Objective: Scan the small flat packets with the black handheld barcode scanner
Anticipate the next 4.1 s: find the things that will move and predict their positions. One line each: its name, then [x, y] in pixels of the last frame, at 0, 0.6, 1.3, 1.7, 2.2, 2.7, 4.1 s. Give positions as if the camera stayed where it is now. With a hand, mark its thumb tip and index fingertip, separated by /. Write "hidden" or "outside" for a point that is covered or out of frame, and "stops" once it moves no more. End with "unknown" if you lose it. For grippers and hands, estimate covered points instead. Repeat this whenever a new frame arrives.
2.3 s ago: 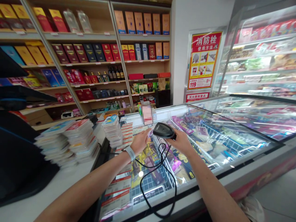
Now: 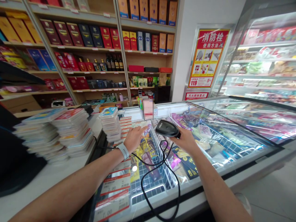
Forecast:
small flat purple packet: [146, 131] [146, 131] [146, 130] [145, 130] [146, 127] [146, 127] [145, 123]
left hand: [141, 134]/[148, 128] [143, 133]/[147, 130] [142, 133]/[146, 130] [142, 133]/[146, 129] [141, 131]/[144, 123] [141, 133]/[144, 123] [140, 131]/[141, 120]

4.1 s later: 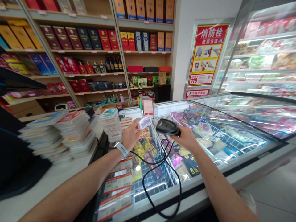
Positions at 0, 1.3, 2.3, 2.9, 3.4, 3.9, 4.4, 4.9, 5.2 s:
small flat purple packet: [145, 122] [140, 116] stops
left hand: [141, 130]/[141, 119] [136, 126]/[133, 114] stops

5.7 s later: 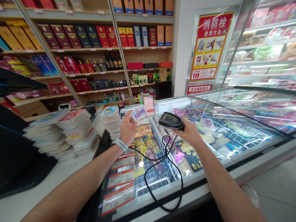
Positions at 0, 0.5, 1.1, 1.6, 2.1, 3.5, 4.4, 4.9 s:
black handheld barcode scanner: [171, 121] [171, 121] [171, 121] [170, 122] [169, 123] [169, 123] [173, 119] [177, 116]
small flat purple packet: [138, 113] [139, 113] [140, 113] [140, 110] [119, 102] [108, 108] stops
small flat purple packet: [207, 123] [207, 123] [207, 123] [207, 123] [207, 123] [207, 123] [207, 123] [191, 127]
left hand: [137, 122]/[131, 111] [137, 122]/[132, 112] [137, 123]/[133, 111] [138, 120]/[133, 108] [118, 113]/[108, 99] [112, 127]/[125, 117] unknown
right hand: [174, 129]/[173, 124] [174, 129]/[173, 125] [174, 129]/[173, 125] [173, 130]/[171, 125] [172, 130]/[170, 124] [172, 130]/[170, 126] [177, 127]/[174, 122] [180, 124]/[179, 118]

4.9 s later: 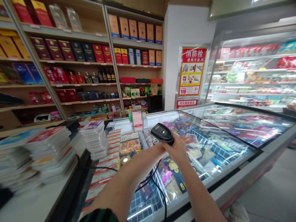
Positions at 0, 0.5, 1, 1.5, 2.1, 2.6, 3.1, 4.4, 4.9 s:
black handheld barcode scanner: [162, 133] [161, 134] [161, 134] [160, 135] [158, 136] [157, 138] [155, 140] [153, 142] [153, 142]
small flat purple packet: [176, 144] [162, 148] [146, 144] [145, 143] [138, 145] [131, 136] [128, 134] [125, 133] [125, 133]
right hand: [165, 142]/[165, 136] [164, 143]/[163, 138] [163, 142]/[162, 136] [162, 143]/[162, 137] [161, 144]/[161, 138] [160, 146]/[160, 143] [158, 148]/[158, 144] [156, 150]/[155, 144] [156, 150]/[154, 144]

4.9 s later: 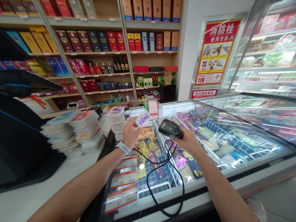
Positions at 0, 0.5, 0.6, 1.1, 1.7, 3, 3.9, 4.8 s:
black handheld barcode scanner: [170, 128] [171, 128] [171, 128] [171, 128] [170, 129] [152, 131] [122, 135] [120, 141]
small flat purple packet: [142, 119] [143, 119] [143, 119] [145, 119] [114, 109] stops
left hand: [141, 127]/[137, 118] [141, 127]/[137, 118] [141, 127]/[137, 118] [143, 128]/[139, 118] [118, 111]/[107, 110] [158, 141]/[155, 137] [121, 146]/[125, 138] [115, 153]/[119, 149]
right hand: [173, 136]/[172, 130] [174, 136]/[171, 129] [174, 136]/[171, 129] [174, 136]/[172, 130] [172, 137]/[171, 131] [173, 157]/[170, 144] [187, 155]/[187, 152] [111, 105]/[124, 106]

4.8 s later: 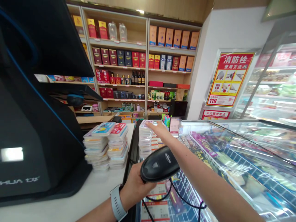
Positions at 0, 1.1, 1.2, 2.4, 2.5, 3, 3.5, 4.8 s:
black handheld barcode scanner: [160, 165] [161, 150] [162, 150] [169, 155] stops
small flat purple packet: [147, 124] [192, 139] [193, 139] [195, 151] [193, 149] [192, 142] stops
left hand: [157, 178]/[160, 174] [167, 164]/[161, 165] [168, 163]/[161, 164] [166, 168]/[164, 159] [166, 168]/[164, 159] [166, 168]/[163, 161] [166, 168]/[164, 161] [166, 168]/[166, 159]
right hand: [146, 122]/[153, 123] [189, 144]/[189, 143] [190, 144]/[189, 143] [198, 145]/[196, 147] [196, 148]/[194, 144] [197, 146]/[196, 142] [197, 145]/[195, 141] [196, 145]/[194, 141]

